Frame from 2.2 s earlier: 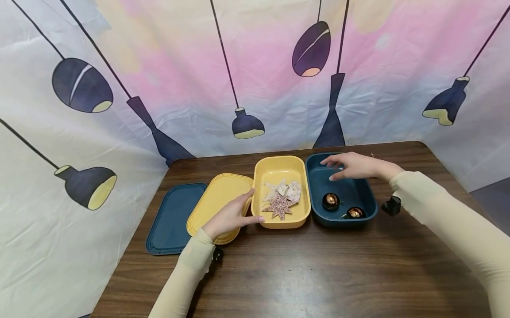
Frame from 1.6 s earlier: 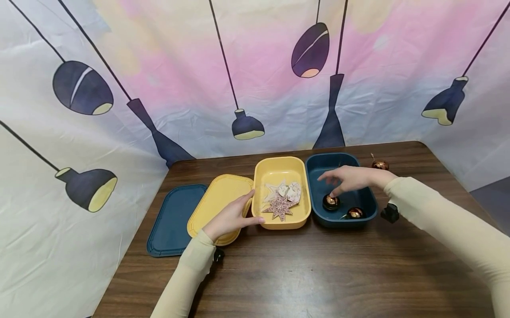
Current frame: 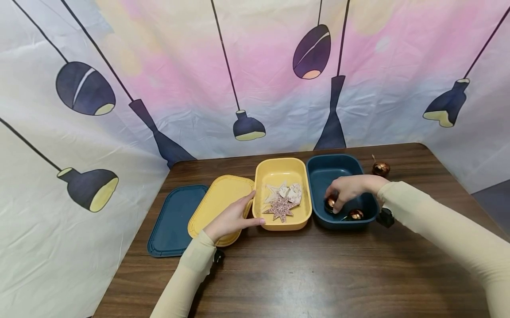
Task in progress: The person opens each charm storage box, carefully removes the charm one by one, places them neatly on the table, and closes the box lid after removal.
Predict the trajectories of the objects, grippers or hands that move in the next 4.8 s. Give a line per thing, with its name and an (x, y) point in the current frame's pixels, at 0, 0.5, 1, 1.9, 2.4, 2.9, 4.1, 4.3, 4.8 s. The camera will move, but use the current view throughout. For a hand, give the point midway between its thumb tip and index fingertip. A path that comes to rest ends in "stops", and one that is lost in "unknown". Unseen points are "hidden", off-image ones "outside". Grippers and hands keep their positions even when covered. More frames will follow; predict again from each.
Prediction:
shiny copper ball ornament: (331, 204) (330, 193) (337, 175) (370, 159) (382, 154) (392, 152) (393, 165) (390, 166) (388, 168)
right hand: (322, 205) (321, 194) (328, 175) (362, 159) (376, 152) (385, 150) (388, 161) (386, 162) (384, 166)

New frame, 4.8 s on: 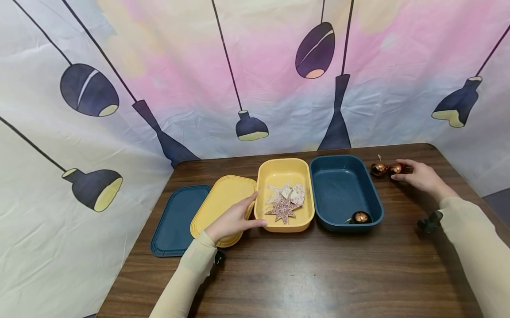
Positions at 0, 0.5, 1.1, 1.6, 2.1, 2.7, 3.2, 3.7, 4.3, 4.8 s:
right hand: (391, 167) (391, 167) (392, 167) (393, 166) (397, 161) (391, 146) (369, 145) (357, 152) (345, 174) (344, 193)

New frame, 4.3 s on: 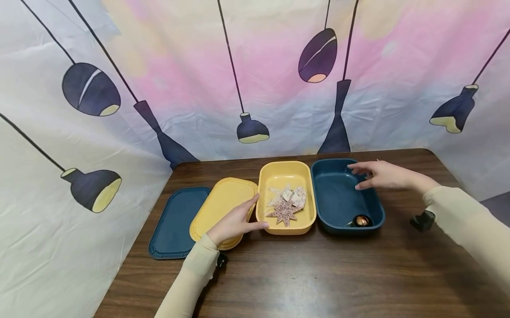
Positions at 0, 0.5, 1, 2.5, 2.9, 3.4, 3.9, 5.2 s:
shiny copper ball ornament: (362, 221) (362, 221) (362, 221) (358, 217) (355, 207) (358, 190) (379, 165) (423, 172)
right hand: (346, 177) (345, 196) (348, 211) (349, 222) (343, 213) (346, 194) (368, 166) (418, 168)

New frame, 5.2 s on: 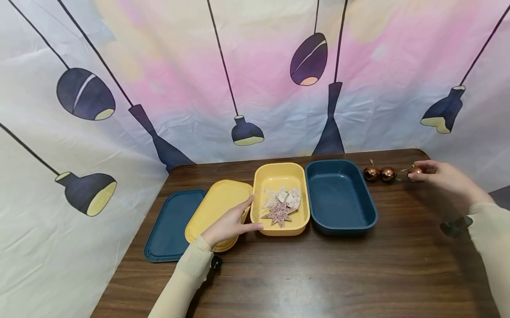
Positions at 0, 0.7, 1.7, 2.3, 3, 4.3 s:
shiny copper ball ornament: (414, 172) (410, 181) (404, 180) stops
right hand: (409, 168) (406, 174) stops

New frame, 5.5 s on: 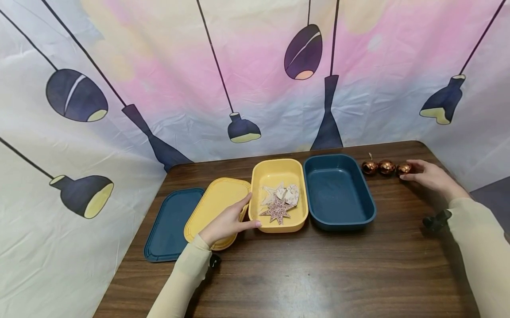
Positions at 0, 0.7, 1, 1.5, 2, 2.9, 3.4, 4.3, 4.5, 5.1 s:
right hand: (401, 166) (402, 166) (402, 166) (403, 163) (400, 156) (362, 140) (324, 137) (262, 155) (256, 165) (250, 188)

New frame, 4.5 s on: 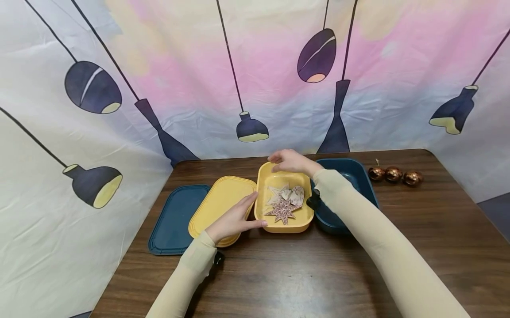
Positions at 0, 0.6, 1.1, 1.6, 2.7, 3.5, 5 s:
translucent white star charm: (277, 196) (277, 196) (277, 196) (275, 199) (278, 194) (276, 199) (287, 165)
right hand: (263, 165) (257, 187) (259, 190) (262, 190) (262, 183) (264, 186) (278, 152)

